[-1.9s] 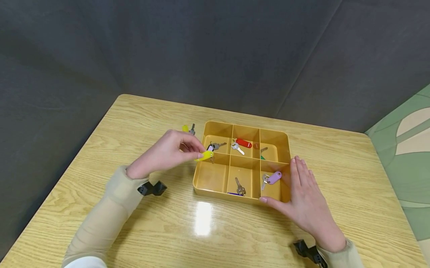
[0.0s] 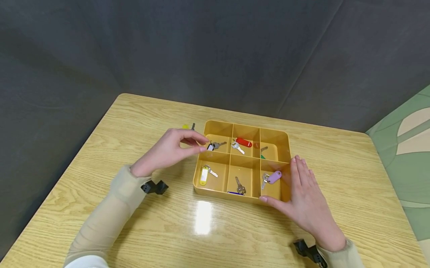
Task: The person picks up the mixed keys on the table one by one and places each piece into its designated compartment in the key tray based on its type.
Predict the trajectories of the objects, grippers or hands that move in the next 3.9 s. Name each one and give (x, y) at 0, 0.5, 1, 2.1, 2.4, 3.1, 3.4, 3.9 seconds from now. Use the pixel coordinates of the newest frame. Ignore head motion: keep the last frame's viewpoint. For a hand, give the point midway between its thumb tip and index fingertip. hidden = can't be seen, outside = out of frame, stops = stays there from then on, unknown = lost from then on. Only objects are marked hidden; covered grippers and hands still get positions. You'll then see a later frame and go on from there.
left hand: (211, 147) (208, 144) (207, 143) (198, 137) (197, 136) (193, 133) (192, 130) (191, 127)

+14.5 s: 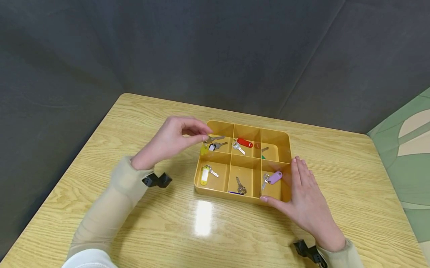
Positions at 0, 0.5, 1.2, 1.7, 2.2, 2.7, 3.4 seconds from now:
key with translucent yellow tag: (209, 143) (212, 150) (211, 162) (211, 171) stops
left hand: (214, 136) (217, 143) (220, 154) (218, 148) (216, 142) (211, 135) (199, 126)

